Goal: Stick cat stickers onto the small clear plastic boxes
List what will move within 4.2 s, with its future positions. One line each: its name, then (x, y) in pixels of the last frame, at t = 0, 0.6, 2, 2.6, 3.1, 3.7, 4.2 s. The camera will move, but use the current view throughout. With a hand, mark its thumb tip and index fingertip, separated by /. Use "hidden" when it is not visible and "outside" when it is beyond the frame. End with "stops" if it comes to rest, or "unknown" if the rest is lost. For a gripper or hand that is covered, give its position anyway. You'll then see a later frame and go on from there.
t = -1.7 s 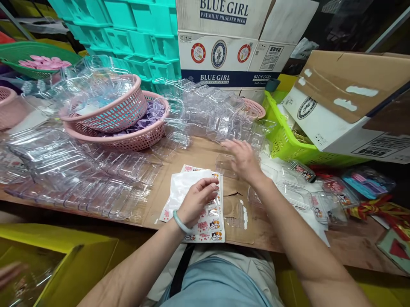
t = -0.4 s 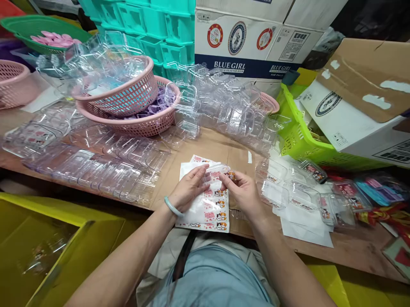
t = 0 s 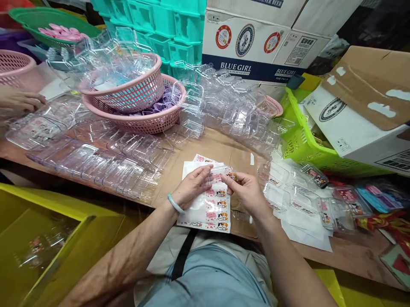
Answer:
white backing sheet with cat stickers: (199, 189) (199, 189) (211, 174) (211, 176) (212, 180) (206, 171) (204, 170)
cat sticker: hidden hidden (224, 173) hidden hidden hidden (277, 162)
left hand: (211, 168)/(215, 167) (217, 175)/(216, 167) (203, 171)/(208, 166) (216, 183)/(219, 174) (215, 184)/(216, 175) (230, 176)/(234, 176) (237, 177)/(233, 168)
right hand: (222, 176)/(230, 190) (220, 176)/(229, 190) (227, 170)/(225, 170) (226, 183)/(224, 177) (231, 179)/(227, 177) (232, 186)/(230, 173) (268, 165)/(268, 159)

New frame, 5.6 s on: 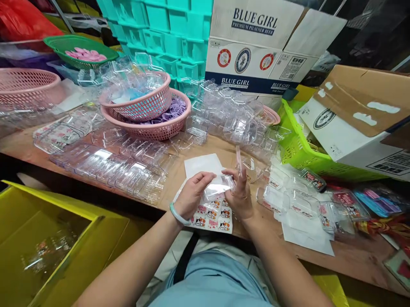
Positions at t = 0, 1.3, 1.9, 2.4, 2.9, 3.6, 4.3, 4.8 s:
white backing sheet with cat stickers: (204, 170) (204, 170) (204, 170) (204, 170) (203, 175) (209, 167) (207, 180) (213, 164)
small clear plastic box: (218, 186) (213, 189) (213, 189) (251, 199) (274, 183) hidden hidden hidden
cat sticker: (239, 162) (216, 188) (217, 190) (252, 199) (275, 184) hidden hidden hidden
cat sticker: hidden hidden hidden hidden (214, 185) (222, 182) (248, 179) hidden
left hand: (212, 174)/(216, 175) (201, 181)/(207, 178) (210, 191)/(207, 179) (219, 197)/(218, 181) (196, 167)/(189, 154) (209, 182)/(206, 175) (202, 188)/(205, 188) (222, 184)/(225, 188)
right hand: (227, 184)/(241, 164) (217, 189)/(217, 191) (220, 187)/(224, 188) (260, 200)/(263, 180) (260, 183)/(280, 168) (220, 186)/(225, 174) (254, 175)/(250, 175) (223, 194)/(228, 178)

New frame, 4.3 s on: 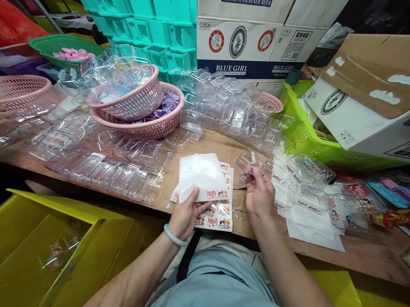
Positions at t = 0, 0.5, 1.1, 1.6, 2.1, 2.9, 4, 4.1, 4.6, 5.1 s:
white backing sheet with cat stickers: (202, 177) (207, 161) stops
small clear plastic box: hidden hidden (191, 116) (213, 158) (207, 176) (207, 183) stops
cat sticker: (247, 174) hidden hidden (233, 141) (224, 169) (209, 185) stops
left hand: (199, 186)/(203, 185) (218, 182)/(222, 185) (203, 171)/(203, 163) (196, 163)/(202, 156) (199, 177)/(197, 171) (198, 178)/(203, 171) (199, 177)/(204, 172) stops
right hand: (254, 170)/(250, 170) (221, 192)/(225, 174) (202, 113)/(197, 90) (207, 162)/(234, 142) (217, 176)/(224, 160) (208, 183)/(211, 190) (210, 184)/(213, 189) (208, 184)/(212, 190) (205, 184)/(210, 190) (204, 183)/(210, 189)

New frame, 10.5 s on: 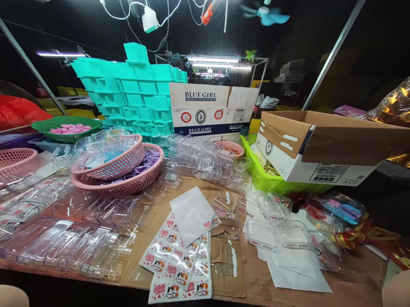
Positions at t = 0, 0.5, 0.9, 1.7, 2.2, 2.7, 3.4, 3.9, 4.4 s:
white backing sheet with cat stickers: (193, 215) (193, 215) (193, 215) (193, 215) (193, 215) (191, 214) (191, 209) (191, 208) (187, 221)
small clear plastic box: hidden hidden hidden (272, 236) (309, 218) hidden hidden hidden hidden
cat sticker: (211, 223) (211, 223) (211, 223) (211, 223) (211, 223) hidden hidden hidden (284, 211)

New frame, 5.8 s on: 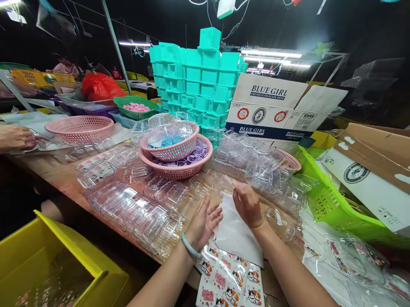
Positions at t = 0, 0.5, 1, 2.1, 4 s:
small clear plastic box: (223, 185) (243, 211) stops
small clear plastic box: hidden (243, 231) (221, 227) (241, 237) hidden
left hand: (209, 195)/(215, 197) (237, 222)/(231, 205) (211, 223)/(205, 203) (232, 229)/(232, 222) (233, 215)/(242, 192)
right hand: (236, 192)/(230, 182) (348, 241)/(356, 225) (236, 211)/(246, 187) (246, 237)/(246, 244) unknown

